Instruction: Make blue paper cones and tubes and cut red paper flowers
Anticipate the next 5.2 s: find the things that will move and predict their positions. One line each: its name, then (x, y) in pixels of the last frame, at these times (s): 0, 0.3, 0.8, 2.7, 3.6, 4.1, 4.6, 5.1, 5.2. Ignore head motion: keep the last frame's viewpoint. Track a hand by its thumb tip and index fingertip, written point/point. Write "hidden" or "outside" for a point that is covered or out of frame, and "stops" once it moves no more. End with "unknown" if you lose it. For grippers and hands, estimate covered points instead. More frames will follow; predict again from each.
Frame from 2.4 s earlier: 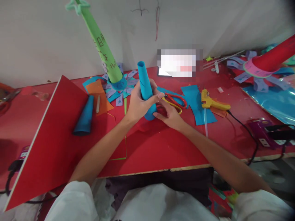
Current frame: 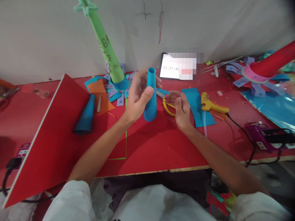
white marking pen: (99, 103) (99, 103) (99, 103) hidden (169, 102) (166, 105) (166, 106) stops
left hand: (152, 90)/(155, 73) (106, 52)/(118, 56) (106, 90)/(95, 86) (185, 109)/(148, 117) (161, 77)/(163, 80) (159, 76)/(161, 79) (159, 77)/(162, 79) (159, 77)/(159, 82) (159, 77)/(159, 83)

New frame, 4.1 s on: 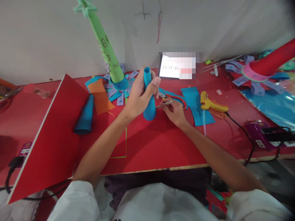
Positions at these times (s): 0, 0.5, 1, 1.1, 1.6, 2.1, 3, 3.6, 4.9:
white marking pen: (165, 104) (165, 105) (165, 107) (165, 107) (165, 108) (166, 107) (166, 108) (163, 112) (154, 124)
left hand: (157, 76)/(160, 79) (158, 76)/(160, 78) (157, 76)/(158, 81) (157, 76)/(157, 82) (159, 77)/(154, 84) (159, 78)/(154, 85) stops
right hand: (161, 103)/(161, 105) (161, 105)/(161, 107) (162, 106)/(162, 109) (162, 106)/(163, 109) (162, 109)/(162, 111) (162, 107)/(163, 109) (162, 108)/(163, 111) (159, 113)/(160, 115) (151, 124)/(148, 124)

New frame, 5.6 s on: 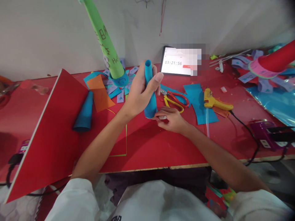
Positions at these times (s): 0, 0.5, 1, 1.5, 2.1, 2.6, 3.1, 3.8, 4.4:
white marking pen: (160, 118) (166, 113) (166, 112) (164, 113) (163, 118) (149, 130) (148, 127) (150, 128) (150, 126)
right hand: (158, 118)/(156, 120) (162, 114)/(161, 116) (164, 112)/(162, 115) (161, 114)/(160, 116) (158, 117)/(159, 120) (146, 130)/(145, 129) (146, 127)/(144, 124) (146, 128)/(145, 125) (148, 124)/(145, 121)

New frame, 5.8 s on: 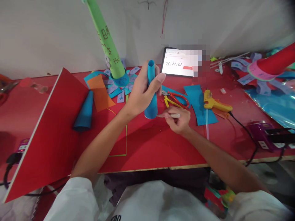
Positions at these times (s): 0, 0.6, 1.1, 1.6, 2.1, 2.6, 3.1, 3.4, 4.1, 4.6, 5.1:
blue paper cone: (151, 90) (96, 103) (99, 103) stops
white marking pen: (170, 115) (174, 107) (177, 105) (177, 102) (176, 103) (172, 100) (162, 105) (159, 107) (168, 102) (162, 105) (160, 106)
red paper flower: (150, 120) (150, 120) (152, 112) (153, 111) (154, 117) (153, 116) (152, 116) (152, 116) (153, 115) (151, 115) (150, 117)
left hand: (165, 73)/(157, 81) (140, 83)/(134, 79) (148, 107)/(146, 100) (148, 114)/(150, 106) (150, 114)/(151, 108) (150, 119)/(151, 105) (148, 120)/(149, 106) (146, 118)/(147, 107) (152, 122)/(150, 106) (150, 124)/(150, 106) (149, 123)/(149, 112)
right hand: (164, 114)/(163, 119) (172, 103)/(168, 109) (175, 100)/(171, 105) (177, 98)/(172, 103) (175, 99)/(170, 104) (170, 101)/(165, 98) (160, 105)/(156, 106) (157, 106)/(153, 109) (164, 102)/(158, 99) (159, 109)/(154, 107) (159, 111)/(153, 107)

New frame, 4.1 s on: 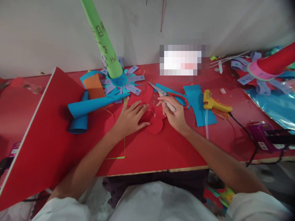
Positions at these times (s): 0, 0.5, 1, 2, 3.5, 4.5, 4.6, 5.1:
white marking pen: (167, 103) (161, 106) (159, 107) (158, 119) (158, 117) (165, 113) stops
left hand: (151, 124)/(149, 107) (149, 126)/(148, 107) (147, 124)/(147, 113) (146, 128)/(148, 105) (146, 127)/(149, 106) stops
right hand: (163, 103)/(157, 100) (158, 110)/(152, 108) (157, 112)/(152, 108) (151, 120)/(150, 120) (150, 118)/(153, 118) (158, 112)/(162, 115) (159, 112)/(163, 115) (162, 112)/(165, 116)

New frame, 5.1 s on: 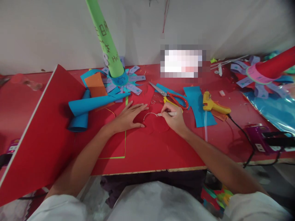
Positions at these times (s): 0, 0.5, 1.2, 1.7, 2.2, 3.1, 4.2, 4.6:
white marking pen: (166, 114) (167, 114) (169, 106) (172, 106) (173, 100) (157, 101) (156, 111) (156, 114)
red paper flower: (151, 118) (151, 118) (151, 114) (151, 111) (151, 103) (139, 104) (148, 103) (148, 103)
left hand: (146, 127)/(150, 108) (146, 127)/(149, 108) (144, 121)/(147, 109) (145, 117)/(140, 102) (140, 107)/(130, 92) (126, 97)/(123, 98) (141, 108)/(137, 100) (140, 108)/(138, 102)
right hand: (162, 112)/(165, 116) (162, 113)/(165, 116) (165, 103)/(163, 104) (161, 104)/(165, 104) (161, 102)/(169, 101) (158, 106)/(155, 98) (158, 106)/(158, 100) (161, 104)/(159, 100)

